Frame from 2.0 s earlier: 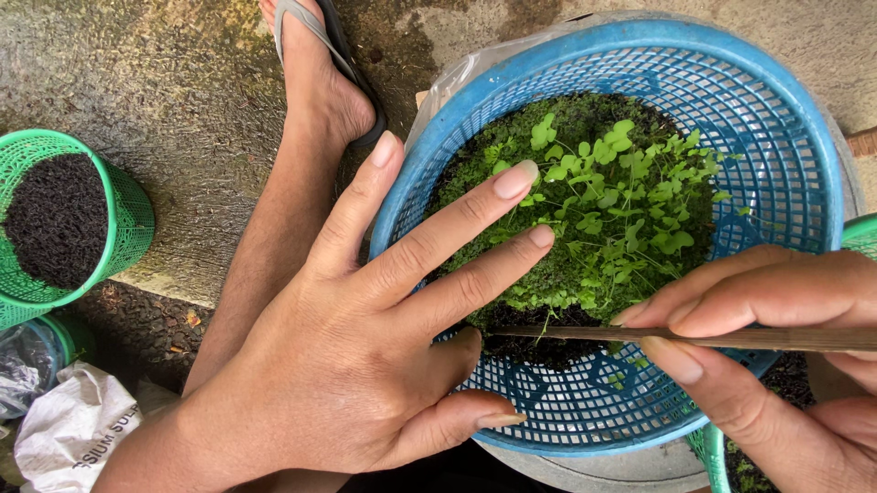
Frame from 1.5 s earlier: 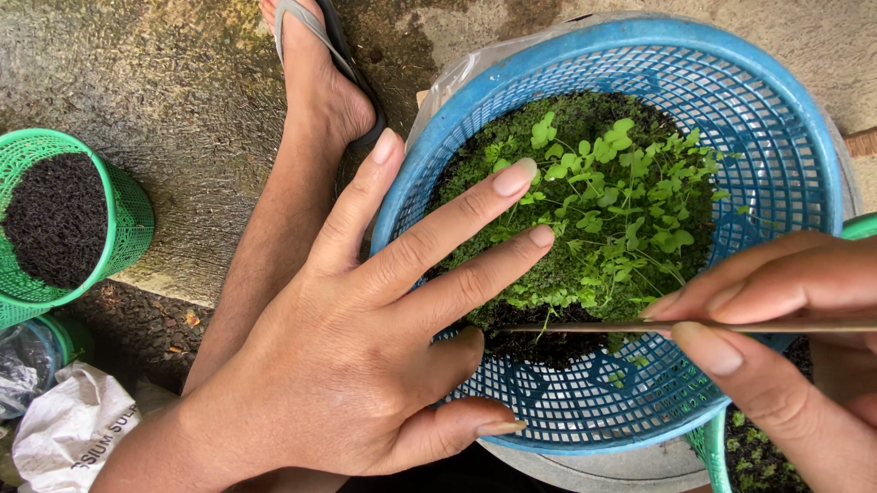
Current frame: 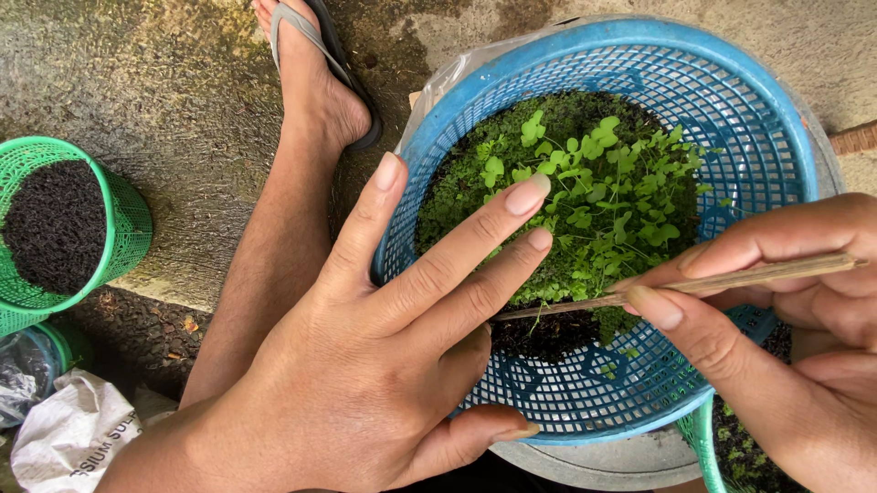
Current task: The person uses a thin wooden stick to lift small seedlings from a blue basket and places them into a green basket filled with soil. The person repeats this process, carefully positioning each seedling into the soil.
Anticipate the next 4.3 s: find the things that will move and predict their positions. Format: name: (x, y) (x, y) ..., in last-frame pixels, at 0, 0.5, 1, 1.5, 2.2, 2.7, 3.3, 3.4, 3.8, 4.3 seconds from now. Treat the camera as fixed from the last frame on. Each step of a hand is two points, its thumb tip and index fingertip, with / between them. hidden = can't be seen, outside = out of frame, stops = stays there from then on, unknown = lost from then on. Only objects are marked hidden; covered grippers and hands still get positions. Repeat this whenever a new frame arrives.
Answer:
thin wooden stick: (678, 289) (664, 288) (652, 290) (654, 286) (651, 283) (653, 278) (654, 270) stops
left hand: (520, 439)/(466, 339) (520, 443)/(465, 349) (516, 438)/(464, 352) (516, 438)/(457, 359) (517, 445)/(456, 367) (517, 440)/(454, 365) (514, 447)/(458, 358) (512, 447)/(459, 358) (513, 447)/(457, 370) (518, 449)/(461, 366)
right hand: (666, 293)/(703, 243) (656, 293)/(704, 241) (663, 290)/(683, 253) (680, 280)/(711, 239) (673, 276)/(703, 236) (681, 264)/(708, 227) (681, 250)/(707, 217) (683, 247)/(709, 216) (680, 243)/(703, 216) (679, 246)/(695, 220)

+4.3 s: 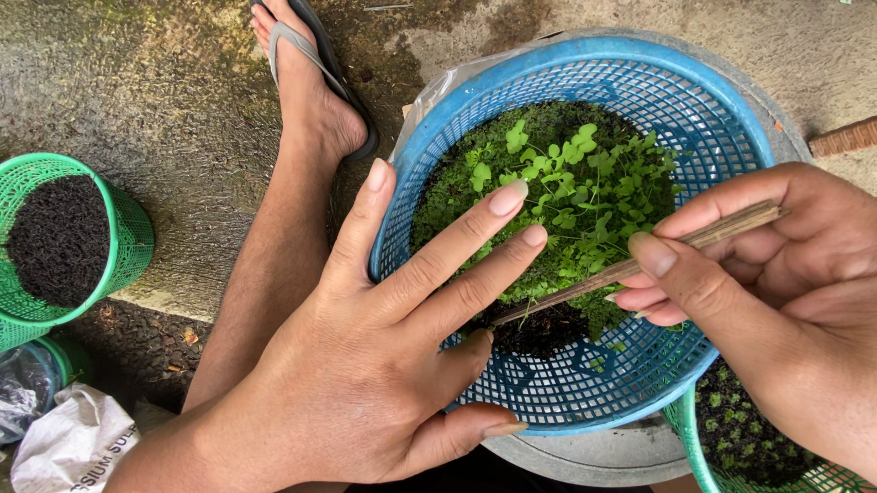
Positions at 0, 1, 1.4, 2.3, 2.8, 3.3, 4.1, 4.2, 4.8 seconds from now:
thin wooden stick: (637, 266) (640, 263) (640, 262) (672, 268) (812, 321) outside (834, 285) (818, 273) (798, 268)
small seedling with soil clump: hidden hidden hidden (498, 346) (582, 366) (663, 348) (638, 313) hidden hidden
left hand: (512, 442)/(456, 365) (500, 455)/(459, 365) (506, 461)/(467, 363) (492, 470)/(488, 323) outside/(532, 355) outside/(683, 404) (699, 479)/(709, 302) (677, 457)/(688, 290) (683, 474)/(687, 272)
right hand: (662, 245)/(678, 220) (669, 234)/(684, 213) (672, 234)/(686, 210) (726, 228)/(733, 206) outside outside outside outside (847, 250)/(868, 242)

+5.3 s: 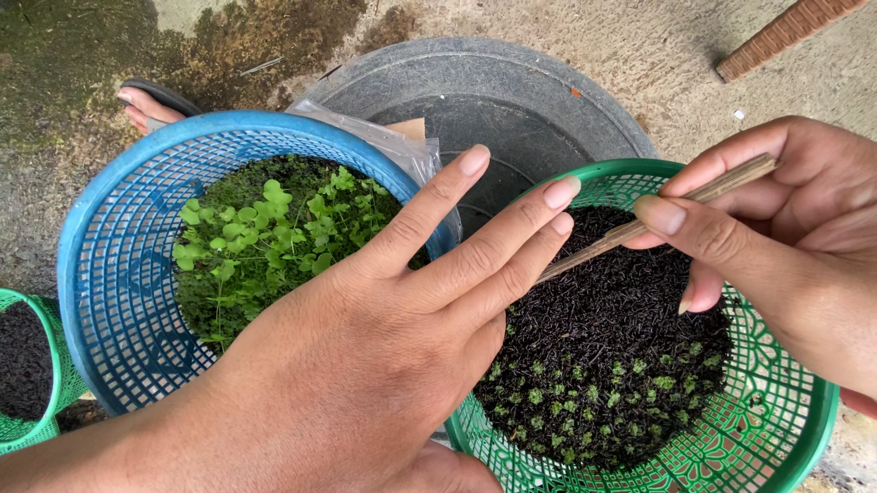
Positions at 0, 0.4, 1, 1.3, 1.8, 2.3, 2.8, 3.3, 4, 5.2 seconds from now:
thin wooden stick: (636, 229) (633, 230) (628, 228) (629, 226) (647, 220) (647, 218) (649, 217) (649, 217) (649, 216) (688, 228)
left hand: outside/(452, 297) outside/(448, 311) outside/(434, 322) outside/(434, 321) outside/(441, 311) outside/(418, 333) outside/(425, 325) outside/(413, 339) outside/(426, 328) (528, 474)/(472, 301)
right hand: (667, 199)/(691, 184) (668, 202)/(688, 188) (669, 200)/(682, 190) (672, 198)/(683, 187) (694, 186)/(719, 173) (699, 184)/(717, 177) (699, 185)/(716, 175) (699, 184)/(716, 175) (698, 183)/(715, 174) (752, 199)/(759, 185)

